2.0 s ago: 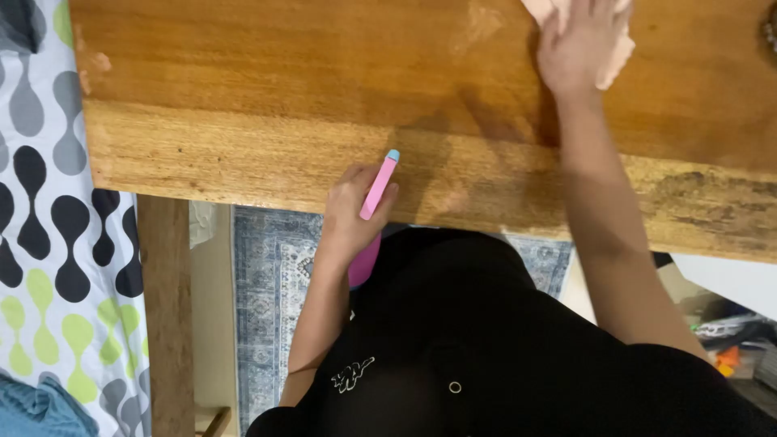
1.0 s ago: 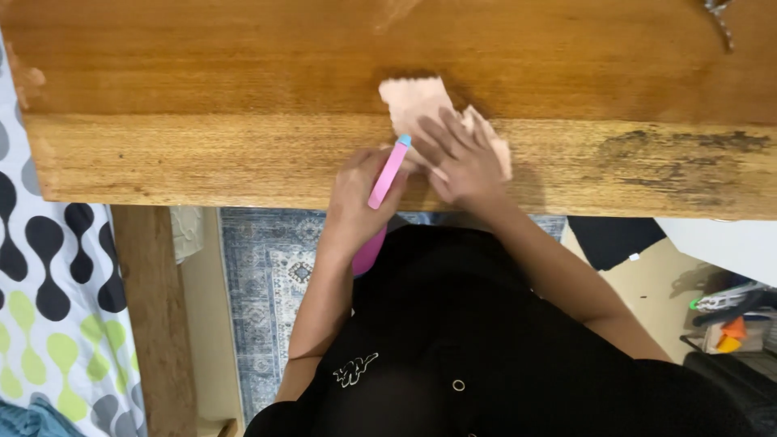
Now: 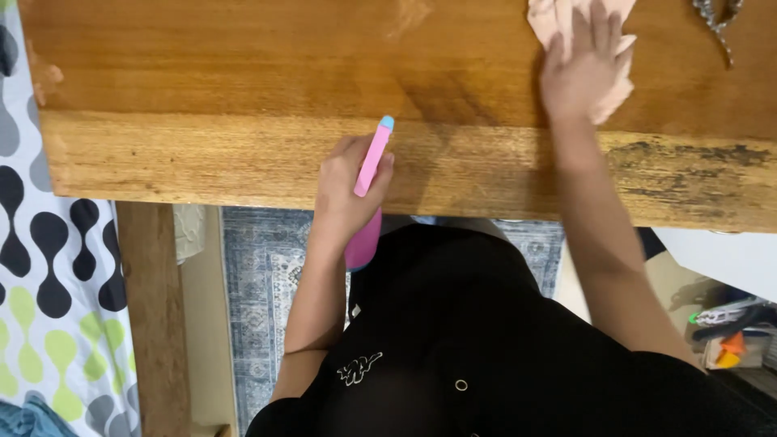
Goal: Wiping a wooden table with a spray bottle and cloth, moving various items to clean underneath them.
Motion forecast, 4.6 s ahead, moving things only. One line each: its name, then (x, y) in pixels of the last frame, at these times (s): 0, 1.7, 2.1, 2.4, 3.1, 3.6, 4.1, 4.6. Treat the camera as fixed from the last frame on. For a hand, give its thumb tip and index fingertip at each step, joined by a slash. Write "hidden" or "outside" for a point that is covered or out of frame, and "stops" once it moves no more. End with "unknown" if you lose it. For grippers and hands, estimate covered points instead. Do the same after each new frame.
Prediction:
pink spray bottle: (367, 204) (340, 113) (342, 103) (339, 93) stops
peach cleaning cloth: (585, 42) outside outside outside outside outside outside outside
left hand: (386, 161)/(381, 143) (348, 39)/(348, 39) (346, 31)/(347, 25) (345, 24)/(349, 14) (341, 27)/(343, 19) (346, 23)/(347, 17) stops
right hand: (560, 31)/(574, 10) outside outside unknown

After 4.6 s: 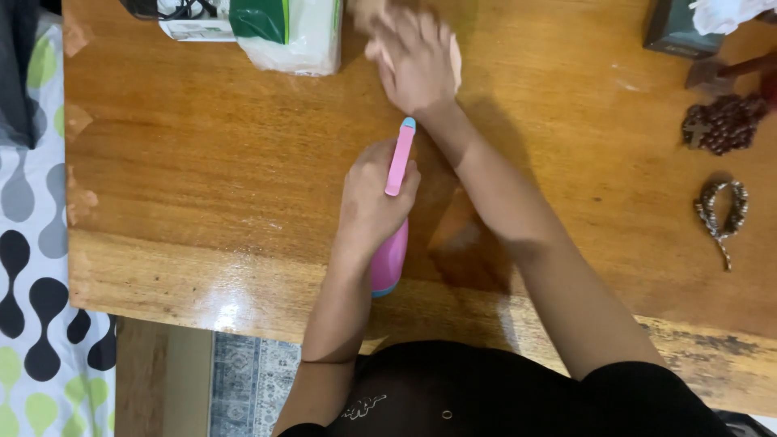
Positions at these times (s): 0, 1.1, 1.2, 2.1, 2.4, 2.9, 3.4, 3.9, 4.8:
pink spray bottle: (391, 221) (393, 224) (392, 222) (388, 224) (387, 225) (403, 229) (409, 227) stops
peach cleaning cloth: (410, 39) (561, 44) (518, 73) (506, 11) (432, 73) (556, 46) (568, 48) (505, 131) (565, 42)
left hand: (407, 169)/(406, 156) (410, 171)/(408, 149) (408, 172)/(407, 148) (405, 167)/(393, 140) (399, 172)/(394, 145) (434, 187)/(433, 152) (438, 183)/(436, 160) (438, 183)/(439, 156) (432, 181)/(429, 150)
right hand: (387, 51)/(382, 39) (536, 34)/(551, 16) (496, 89)/(501, 55) (430, 44)/(430, 30) (418, 90)/(404, 60) (533, 32)/(535, 7) (534, 58)/(541, 25) (488, 138)/(485, 115) (531, 12)/(539, 27)

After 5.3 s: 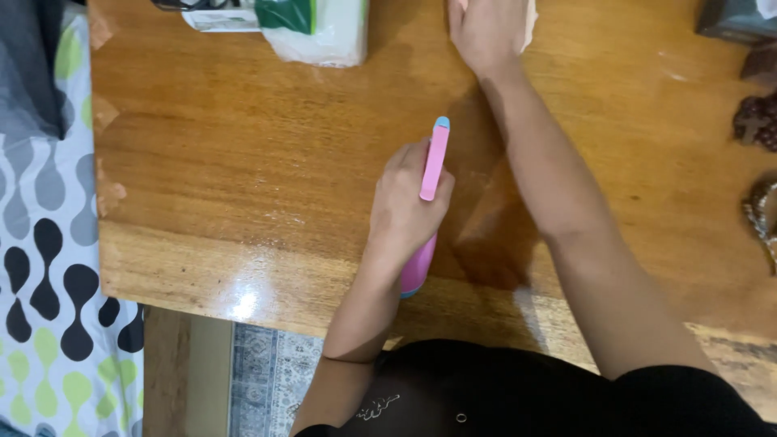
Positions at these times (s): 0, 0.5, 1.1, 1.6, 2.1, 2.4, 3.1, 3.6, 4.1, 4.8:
pink spray bottle: (420, 221) (422, 226) (435, 223) (437, 222) (437, 222) (441, 222) (438, 226) (424, 246) (395, 294) (357, 326)
peach cleaning cloth: (498, 15) (585, 27) (600, 32) (575, 81) (519, 104) (617, 17) (544, 29) (593, 44) (552, 122) (544, 119)
left hand: (439, 176)/(434, 142) (448, 186)/(450, 159) (461, 181)/(464, 158) (467, 184)/(476, 157) (461, 180)/(465, 160) (465, 179)/(467, 157) (463, 182)/(466, 156) (445, 201)/(450, 177) (412, 256)/(414, 222) (371, 296)/(368, 262)
right hand: outside/(467, 2) (550, 32)/(557, 9) (579, 32)/outside (553, 86)/(552, 63) (495, 113)/(494, 90) (574, 1)/outside (527, 23)/(524, 24) (558, 34)/(575, 8) (529, 126)/(534, 101) (523, 119)/(526, 91)

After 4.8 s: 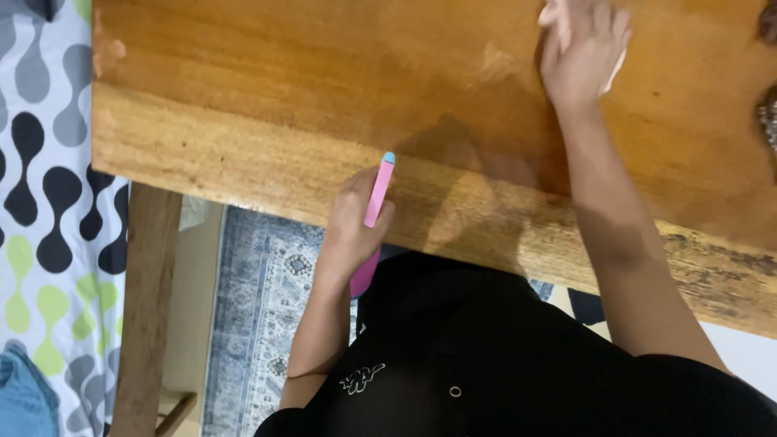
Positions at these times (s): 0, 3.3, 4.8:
pink spray bottle: (369, 235) (379, 253) (427, 270)
peach cleaning cloth: (583, 32) (620, 109) (563, 174)
left hand: (385, 206)/(385, 171) (404, 229)/(412, 205) (458, 255)/(472, 226)
right hand: (559, 33)/outside (594, 107)/(622, 81) (564, 167)/(553, 167)

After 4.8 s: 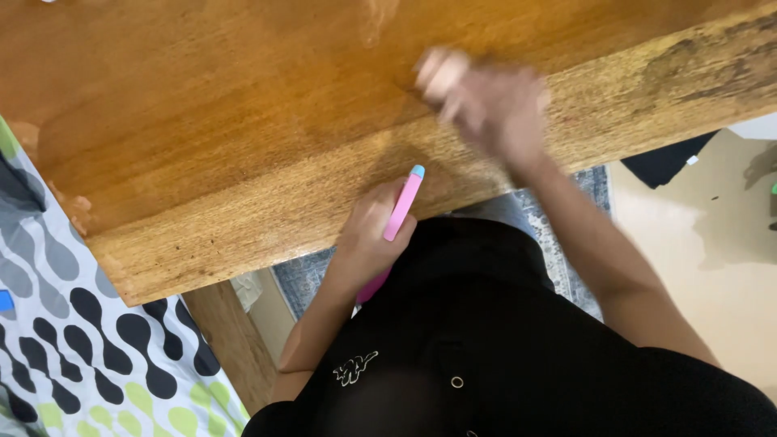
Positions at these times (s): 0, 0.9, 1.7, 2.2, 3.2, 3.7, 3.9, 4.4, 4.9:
pink spray bottle: (384, 245) (405, 206) (393, 184) (384, 167) (353, 164) stops
peach cleaning cloth: (476, 90) hidden outside outside outside outside outside outside outside
left hand: (405, 219)/(409, 185) (417, 174)/(415, 140) (402, 142)/(400, 121) (391, 126)/(384, 94) (350, 116)/(341, 79) (354, 116)/(344, 75) (356, 118)/(344, 77) (342, 114)/(327, 80) (345, 109)/(335, 80)

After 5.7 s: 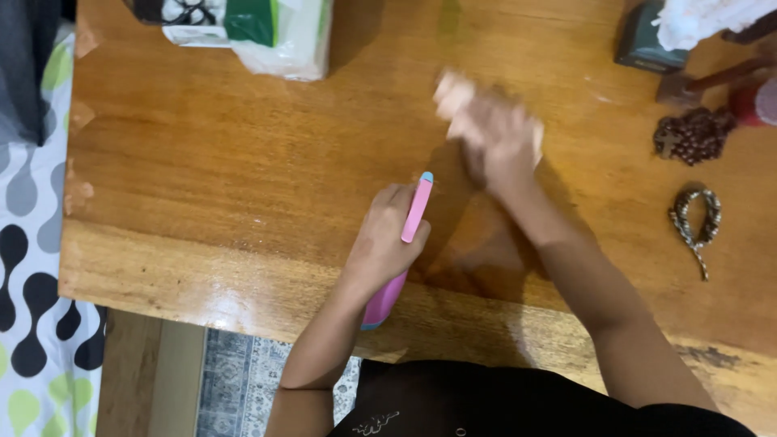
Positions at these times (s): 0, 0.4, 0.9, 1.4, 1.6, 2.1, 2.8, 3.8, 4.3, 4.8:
pink spray bottle: (396, 260) (400, 266) (379, 269) (336, 283) (324, 293) (345, 299) (371, 323) (335, 355) (350, 349) (368, 344)
peach cleaning cloth: (486, 117) (570, 42) (486, 124) (393, 152) (443, 74) (469, 121) (539, 134) (405, 266) (429, 213) (557, 206)
left hand: (417, 223)/(420, 187) (424, 228)/(431, 194) (396, 234)/(398, 195) (348, 244)/(348, 212) (336, 252)/(335, 222) (365, 266)/(373, 233) (394, 293)/(403, 256) (359, 327)/(364, 292) (374, 328)/(382, 291) (395, 326)/(411, 292)
right hand: (470, 113)/(474, 94) (550, 30)/outside (463, 130)/(459, 129) (385, 159)/(371, 146) (430, 85)/(412, 53) (454, 124)/(447, 121) (524, 140)/(527, 115) (391, 271)/(381, 267) (436, 228)/(425, 216) (533, 198)/(554, 181)

